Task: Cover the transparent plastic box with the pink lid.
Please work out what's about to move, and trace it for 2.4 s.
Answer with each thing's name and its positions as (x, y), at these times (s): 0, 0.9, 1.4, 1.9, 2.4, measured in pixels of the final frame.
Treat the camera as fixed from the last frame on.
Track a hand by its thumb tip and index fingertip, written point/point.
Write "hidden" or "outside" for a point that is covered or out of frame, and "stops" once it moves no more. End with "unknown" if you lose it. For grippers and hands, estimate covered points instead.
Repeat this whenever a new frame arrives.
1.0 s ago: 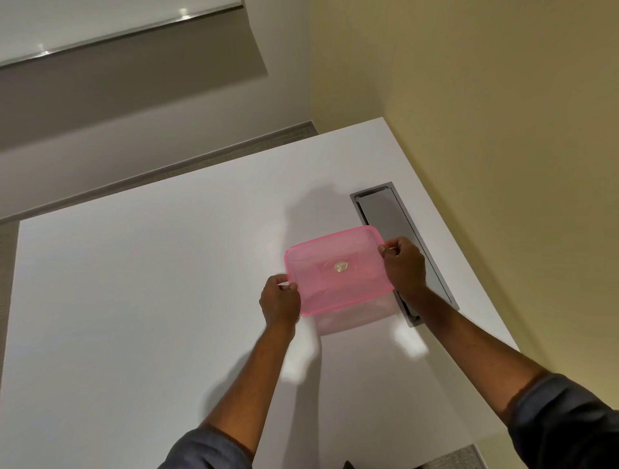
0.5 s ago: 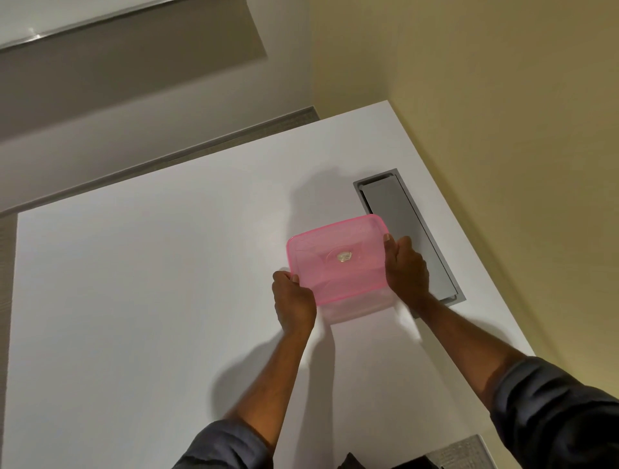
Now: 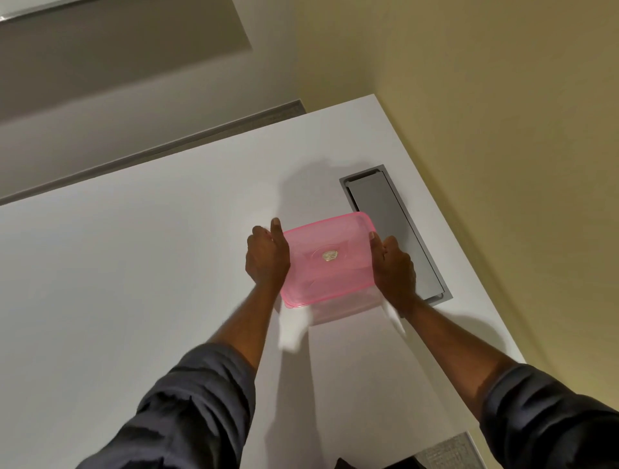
left hand: (271, 220)/(270, 240) (262, 221)/(270, 240) (262, 221)/(271, 241) (261, 221)/(270, 242) (305, 258)/(284, 235)
right hand: (376, 237)/(384, 256) (369, 222)/(375, 235) (357, 191)/(361, 213) (356, 192)/(362, 213) (345, 243)/(359, 212)

